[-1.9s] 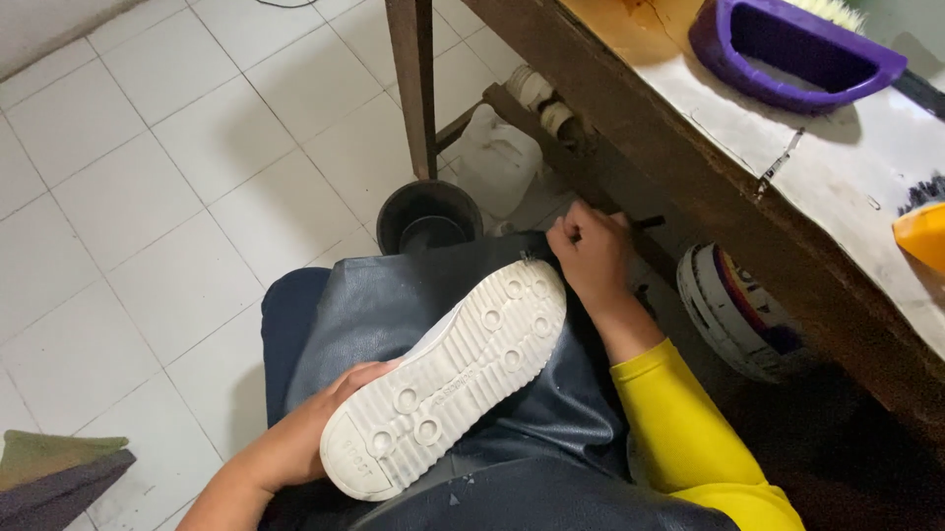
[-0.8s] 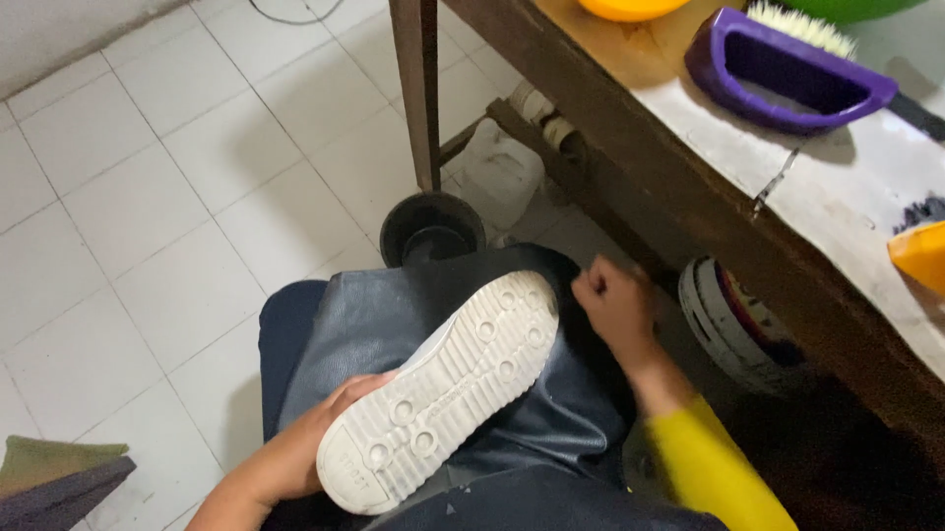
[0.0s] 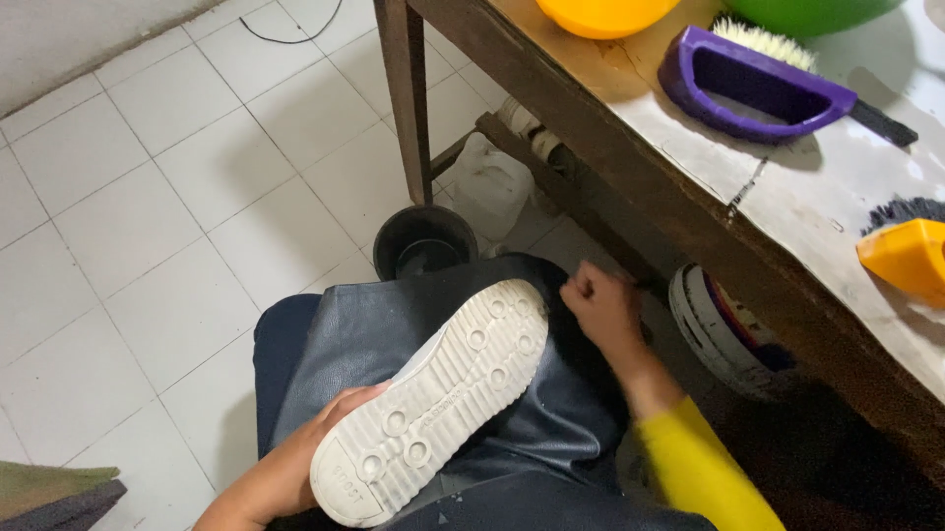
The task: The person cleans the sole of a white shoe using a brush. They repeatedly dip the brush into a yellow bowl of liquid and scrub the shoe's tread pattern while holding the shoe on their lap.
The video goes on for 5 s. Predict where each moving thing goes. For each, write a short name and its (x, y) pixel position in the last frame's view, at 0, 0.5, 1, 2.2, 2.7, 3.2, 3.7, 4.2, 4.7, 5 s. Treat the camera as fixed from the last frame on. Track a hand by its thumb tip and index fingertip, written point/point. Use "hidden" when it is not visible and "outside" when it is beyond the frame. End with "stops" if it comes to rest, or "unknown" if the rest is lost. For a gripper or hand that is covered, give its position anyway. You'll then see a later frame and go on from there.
slim black brush: (596, 294) (594, 292) (610, 301) (563, 314) (559, 315) (563, 318) (536, 287) (549, 285) (564, 305) (574, 310)
left hand: (374, 492)/(384, 388) (376, 487)/(384, 382) (375, 485)/(390, 391) (357, 508)/(362, 394) (350, 419)/(383, 380) (399, 363)/(419, 349) stops
right hand: (568, 282)/(585, 294) (567, 283)/(583, 296) (580, 271)/(593, 287) (537, 308)/(529, 303) (532, 307)/(524, 305) (527, 305)/(522, 303) (511, 282)/(499, 274) (526, 290)/(513, 279) (528, 288)/(521, 290) (537, 294)/(526, 290)

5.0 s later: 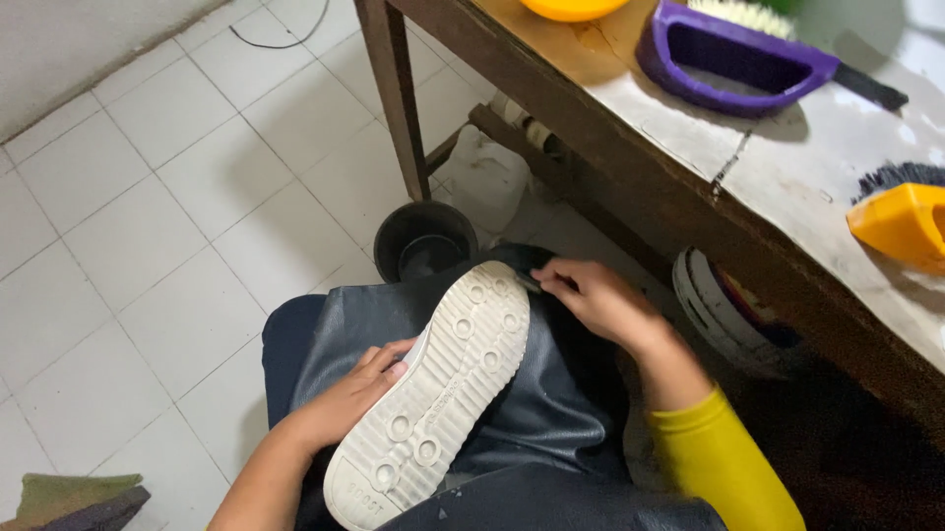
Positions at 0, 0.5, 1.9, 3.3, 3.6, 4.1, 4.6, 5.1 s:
white shoe: (431, 397) (406, 411) (386, 408) (385, 409) (388, 411) (385, 415) (384, 414) (402, 348)
slim black brush: (576, 295) (521, 266) (475, 239) (492, 254) (502, 254) (509, 268) (482, 257) (498, 289)
left hand: (404, 363)/(426, 345) (370, 382)/(390, 359) (348, 387)/(370, 359) (344, 386)/(369, 359) (347, 390)/(367, 360) (347, 393)/(366, 364) (347, 390)/(365, 350) (359, 342)/(375, 319)
right hand: (537, 281)/(527, 278) (489, 268)/(481, 263) (443, 245)/(464, 243) (465, 245)/(491, 255) (474, 245)/(498, 255) (470, 259)/(500, 269) (445, 249)/(471, 257) (456, 253)/(447, 245)

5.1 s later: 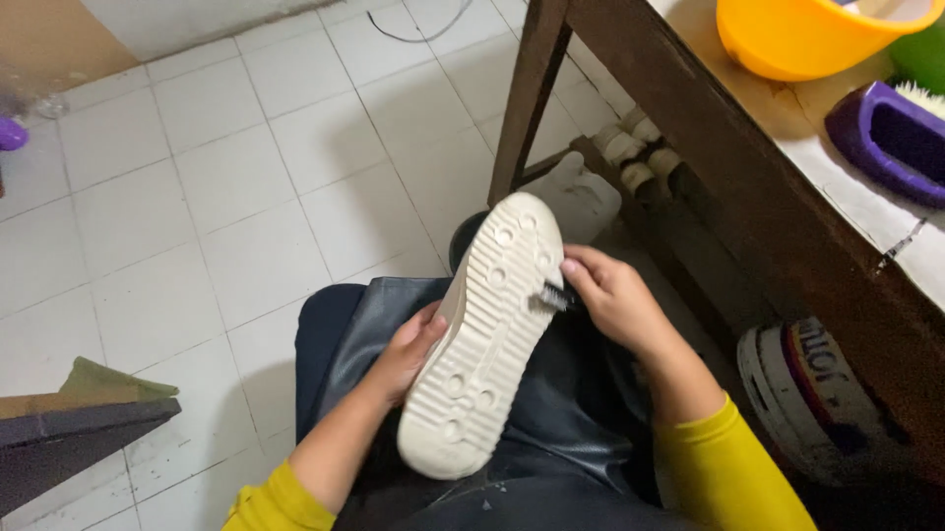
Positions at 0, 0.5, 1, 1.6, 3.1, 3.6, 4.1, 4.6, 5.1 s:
white shoe: (481, 336) (480, 329) (481, 343) (495, 342) (509, 347) stops
slim black brush: (594, 307) (560, 264) (549, 257) (567, 228) (594, 223) (574, 239) (552, 240) (547, 238) (536, 252)
left hand: (448, 319)/(460, 303) (377, 330)/(415, 240) (369, 271)/(420, 231) (409, 272)/(447, 238) (429, 281)/(464, 243) (413, 288)/(470, 256) (407, 286)/(468, 256) stops
right hand: (565, 262)/(553, 253) (507, 246)/(489, 230) (499, 281)/(502, 274) (523, 254)/(521, 252) (529, 252)/(533, 245) (522, 269)/(514, 261) (494, 275)/(499, 270) (487, 264)/(497, 260) (480, 277)/(491, 272)

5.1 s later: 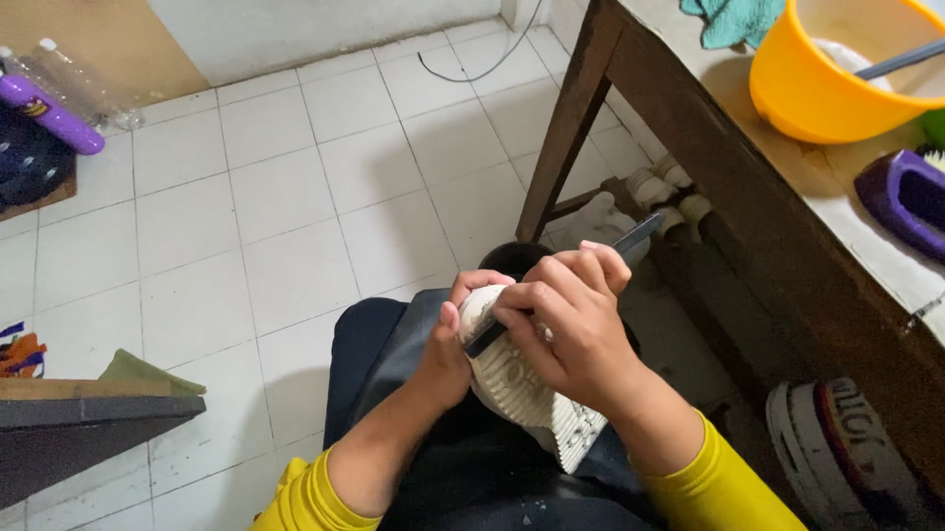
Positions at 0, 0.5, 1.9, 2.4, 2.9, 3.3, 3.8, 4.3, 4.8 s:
white shoe: (530, 379) (529, 375) (518, 360) stops
slim black brush: (564, 285) (618, 265) (554, 320) (622, 256) (543, 320) (563, 301) (614, 265) (557, 305) (609, 276)
left hand: (437, 306)/(501, 286) (439, 304)/(500, 282) (457, 289)/(493, 268) (446, 289)/(487, 269) (440, 283)/(482, 264) stops
right hand: (511, 304)/(520, 300) (551, 284)/(559, 286) (517, 330)/(530, 339) (564, 267)/(576, 277) (513, 323)/(522, 332) (522, 306)/(531, 317) (559, 273)/(568, 288) (518, 306)/(532, 318) (552, 288)/(565, 302)

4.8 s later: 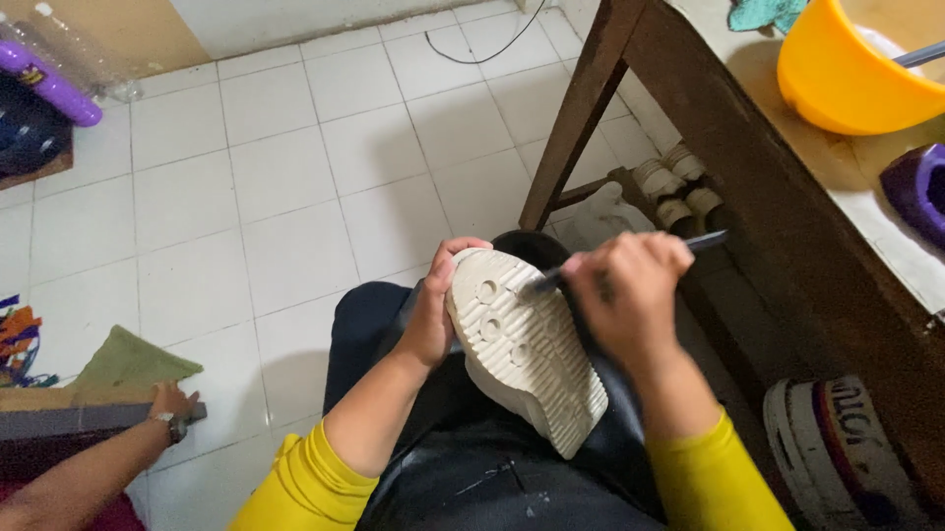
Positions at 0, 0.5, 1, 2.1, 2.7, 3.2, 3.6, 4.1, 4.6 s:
slim black brush: (623, 264) (553, 315) (615, 263) (605, 286) (564, 305) (618, 263) (643, 253) (593, 261) (642, 224)
left hand: (446, 262)/(488, 246) (450, 260)/(492, 246) (445, 264)/(487, 248) (450, 265)/(490, 248) (456, 269)/(496, 249) (446, 271)/(489, 254) (452, 282)/(497, 257) (453, 286)/(497, 260) (451, 297)/(497, 266)
right hand: (563, 275)/(576, 290) (509, 310)/(525, 322) (545, 276)/(554, 291) (547, 287)/(553, 294) (512, 319)/(526, 323) (571, 276)/(576, 278) (583, 264)/(595, 271) (550, 266)/(561, 272) (572, 240)/(589, 247)

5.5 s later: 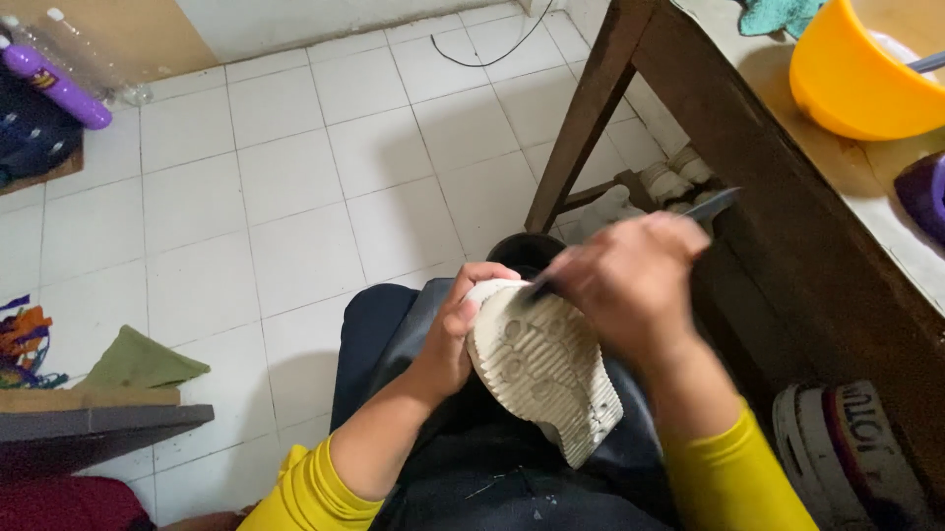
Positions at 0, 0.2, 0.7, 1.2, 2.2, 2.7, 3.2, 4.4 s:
white shoe: (542, 369) (542, 369) (538, 369) (538, 371) (536, 367) (565, 363) (569, 356) (555, 366)
slim black brush: (628, 246) (634, 284) (644, 240) (627, 271) (596, 274) (814, 158) outside hidden
left hand: (471, 303)/(512, 273) (476, 306)/(521, 273) (448, 308)/(514, 277) (425, 319)/(512, 274) (418, 307)/(503, 268) (469, 265)/(533, 252) (483, 253)/(539, 247) (478, 269)/(523, 252)
right hand: (564, 260)/(580, 278) (546, 292)/(563, 318) (571, 256)/(582, 268) (544, 281)/(556, 298) (536, 289)/(547, 293) (802, 168)/(810, 134) outside/(917, 77) outside

